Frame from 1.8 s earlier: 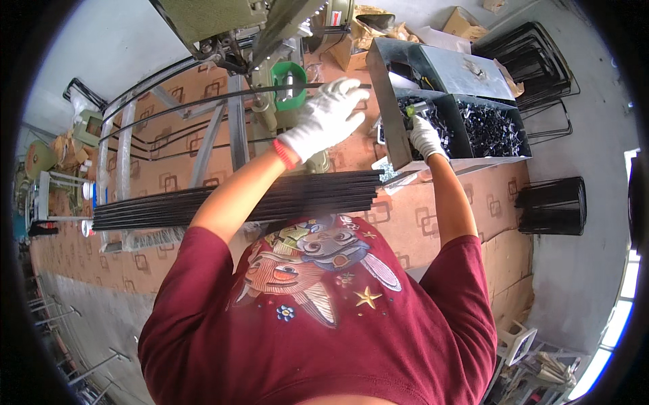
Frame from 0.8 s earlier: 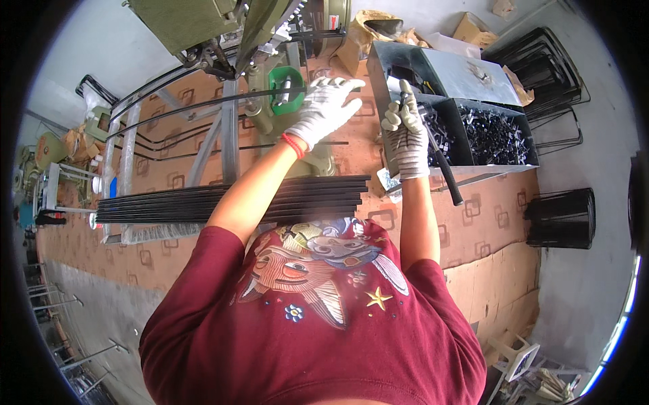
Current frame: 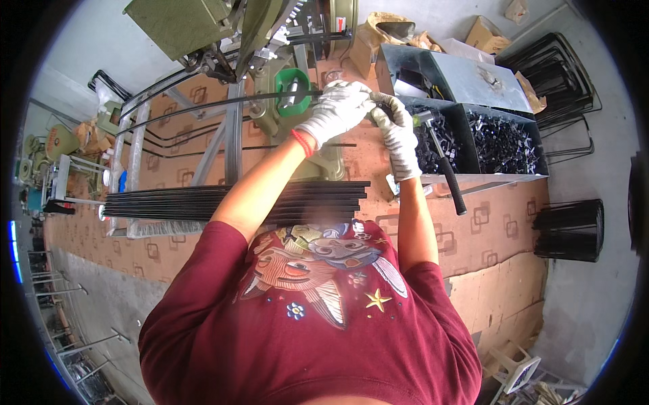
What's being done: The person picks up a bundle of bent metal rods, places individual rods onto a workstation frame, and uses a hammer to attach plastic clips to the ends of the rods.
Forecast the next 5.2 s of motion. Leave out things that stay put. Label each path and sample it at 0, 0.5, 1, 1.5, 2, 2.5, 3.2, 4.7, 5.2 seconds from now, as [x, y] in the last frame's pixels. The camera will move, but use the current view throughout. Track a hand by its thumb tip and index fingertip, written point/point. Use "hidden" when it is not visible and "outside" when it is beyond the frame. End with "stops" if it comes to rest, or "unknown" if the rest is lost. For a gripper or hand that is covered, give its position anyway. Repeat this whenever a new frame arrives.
hammer with black handle and yellow-green tip: [444, 162] [444, 162] [444, 162] [436, 149] [414, 156] [422, 166] [415, 168] [430, 164] [430, 164]
small black plastic clip: [376, 100] [378, 92] [376, 92] [381, 93] [380, 93] [379, 95] [375, 99] [365, 92] [366, 92]
left hand: [369, 104]/[367, 95] [359, 99]/[365, 84] [370, 98]/[364, 90] [372, 98]/[364, 92] [372, 99]/[364, 92] [367, 108]/[367, 78] [358, 101]/[352, 96] [369, 103]/[357, 91] [370, 101]/[357, 91]
right hand: [378, 108]/[376, 95] [373, 97]/[374, 93] [387, 100]/[397, 88] [434, 145]/[427, 137] [410, 152]/[416, 131] [429, 155]/[438, 139] [418, 158]/[428, 140] [462, 140]/[461, 135] [478, 146]/[480, 147]

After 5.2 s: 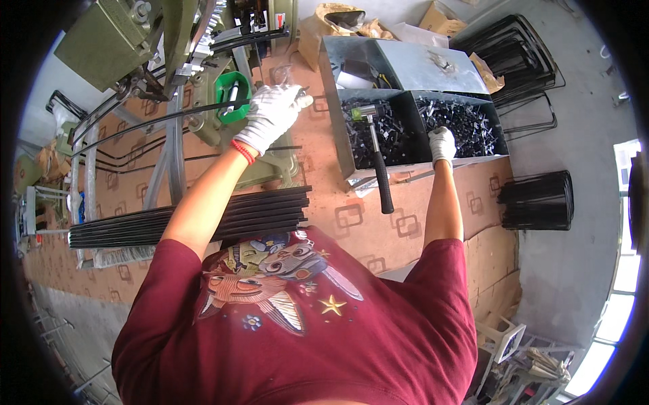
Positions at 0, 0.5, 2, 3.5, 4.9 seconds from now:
bent black metal rod: [167, 117] [170, 114] [133, 131] [151, 121] [133, 110]
small black plastic clip: [305, 90] [309, 88] [247, 113] [287, 102] hidden
small black plastic clip: hidden [460, 141] [184, 176] [216, 122] hidden
left hand: [310, 99]/[297, 89] [312, 97]/[300, 88] [171, 166]/[177, 162] [174, 130]/[164, 100] [170, 100]/[165, 91]
right hand: [432, 132]/[434, 132] [466, 135]/[464, 134] [192, 171]/[194, 179] [221, 117]/[218, 129] [248, 80]/[251, 91]

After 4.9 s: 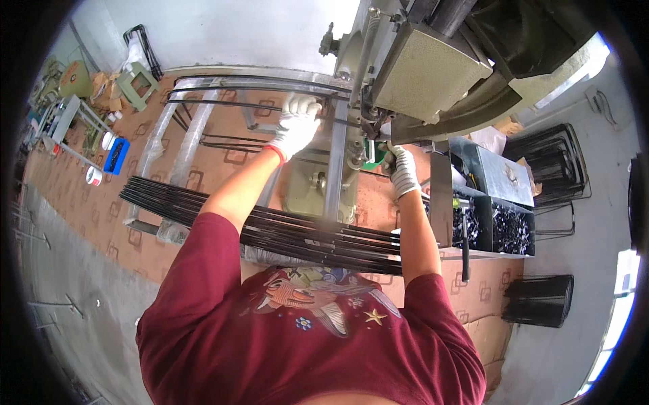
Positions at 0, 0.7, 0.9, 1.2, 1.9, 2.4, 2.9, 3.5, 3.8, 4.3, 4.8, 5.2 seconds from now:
bent black metal rod: [289, 109] [282, 91] stops
bent black metal rod: hidden hidden hidden [293, 211] [316, 130] [314, 131] [313, 131] [321, 137] [321, 137] [321, 138] [331, 140] [325, 139]
left hand: [315, 119]/[314, 108] [302, 126]/[299, 120] [269, 189]/[267, 184] [256, 203]/[257, 195] [285, 119]/[281, 115] [281, 119]/[277, 117] [280, 122]/[276, 120] [371, 195]/[381, 185] [426, 183]/[435, 166] [434, 181]/[437, 172] [440, 191]/[448, 184] [438, 188]/[438, 181]
right hand: [390, 141]/[390, 152] [385, 150]/[382, 149] [384, 228]/[384, 220] [386, 232]/[389, 229] [403, 164]/[406, 162] [400, 158]/[403, 156] [396, 158]/[399, 157] [461, 219]/[458, 217] [446, 219]/[445, 216] [463, 217]/[462, 210] [455, 201]/[444, 185] [443, 193]/[437, 183]

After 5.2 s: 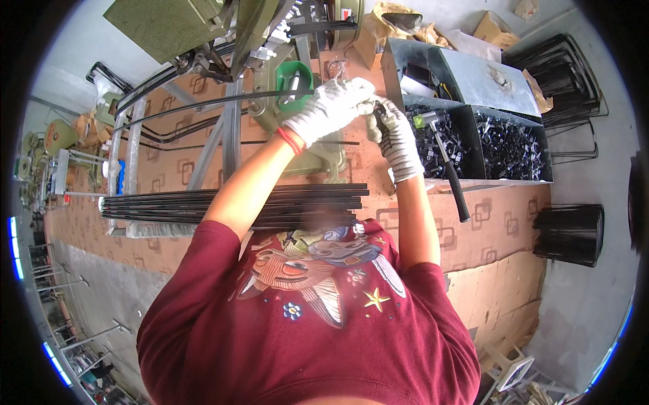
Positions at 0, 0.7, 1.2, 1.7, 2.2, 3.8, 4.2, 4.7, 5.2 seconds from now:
hammer with black handle and yellow-green tip: [449, 167] [449, 167] [449, 167] [440, 168] [422, 168] [393, 165] [417, 168] [446, 168] [439, 168]
bent black metal rod: [220, 99] [219, 101] [218, 103] [224, 98] [221, 99] [219, 101] [220, 102] [224, 101] [236, 96]
small black plastic clip: [378, 107] [387, 96] [382, 90] [388, 92] [387, 90] [377, 91] [375, 91] [374, 89] [366, 86]
left hand: [370, 106]/[371, 98] [362, 99]/[367, 88] [374, 98]/[369, 89] [375, 98]/[368, 89] [375, 98]/[369, 87] [363, 96]/[353, 90] [362, 98]/[351, 90] [373, 100]/[361, 87] [375, 95]/[358, 83]
right hand: [380, 111]/[373, 102] [377, 101]/[379, 93] [399, 107]/[406, 97] [439, 161]/[431, 153] [428, 162]/[430, 145] [409, 160]/[416, 143] [420, 159]/[421, 143] [444, 158]/[443, 145] [495, 147]/[496, 147]

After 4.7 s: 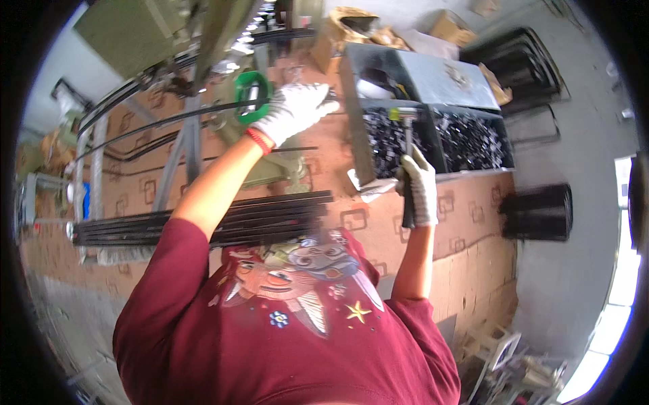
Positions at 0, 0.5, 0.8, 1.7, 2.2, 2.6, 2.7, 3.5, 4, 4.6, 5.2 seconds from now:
bent black metal rod: [185, 115] [197, 110] [198, 111] [156, 128] [158, 122] [167, 118] [165, 119] [168, 117] [170, 118] [160, 114] [145, 89]
small black plastic clip: [333, 95] [324, 92] [323, 93] [305, 102] [320, 100] [329, 97] [327, 98] [337, 99] [333, 95] [345, 83] hidden
small black plastic clip: hidden hidden hidden [242, 170] [228, 113] [234, 112] [233, 112] [238, 120] [241, 118] hidden hidden
left hand: [332, 106]/[320, 94] [333, 102]/[317, 89] [330, 106]/[319, 85] [222, 171]/[224, 163] [198, 136]/[185, 106] [203, 126]/[193, 97] [203, 126]/[193, 97] [205, 121]/[194, 94] [193, 123]/[183, 98] [147, 118]/[149, 111] [131, 114]/[132, 103]
right hand: [404, 158]/[403, 145] [455, 142]/[455, 142] [462, 141]/[463, 138] [260, 176]/[258, 172] [233, 118]/[231, 127] [238, 113]/[237, 122] [238, 113]/[236, 121] [243, 113]/[241, 124] [247, 118]/[243, 124] [269, 86]/[265, 92] [275, 60]/[271, 56]

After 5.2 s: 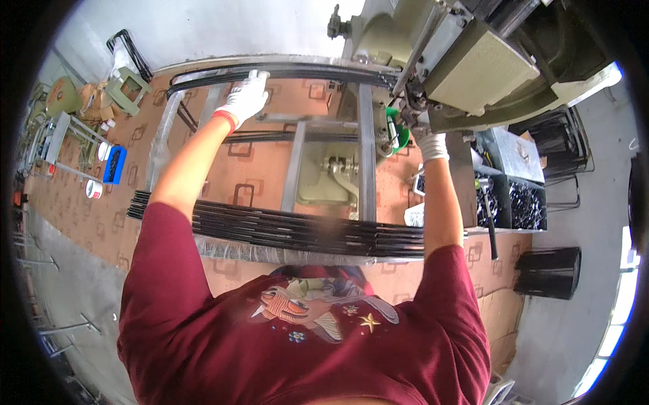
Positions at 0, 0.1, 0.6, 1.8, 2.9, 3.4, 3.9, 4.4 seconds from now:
bent black metal rod: hidden hidden [327, 211] [338, 120] [341, 117] [339, 120] [349, 128] [351, 128]
left hand: [260, 93]/[261, 82] [261, 123]/[264, 113] [238, 208]/[239, 198] [295, 120]/[294, 113] [365, 125]/[360, 118] [364, 127]/[358, 122] [370, 148]/[375, 130] [458, 182]/[469, 165]
right hand: [419, 106]/[413, 100] [421, 139]/[414, 135] [425, 221]/[426, 216] [428, 139]/[431, 139] [430, 137]/[432, 137] [427, 139]/[430, 139] [471, 142]/[467, 136] [470, 194]/[470, 191]

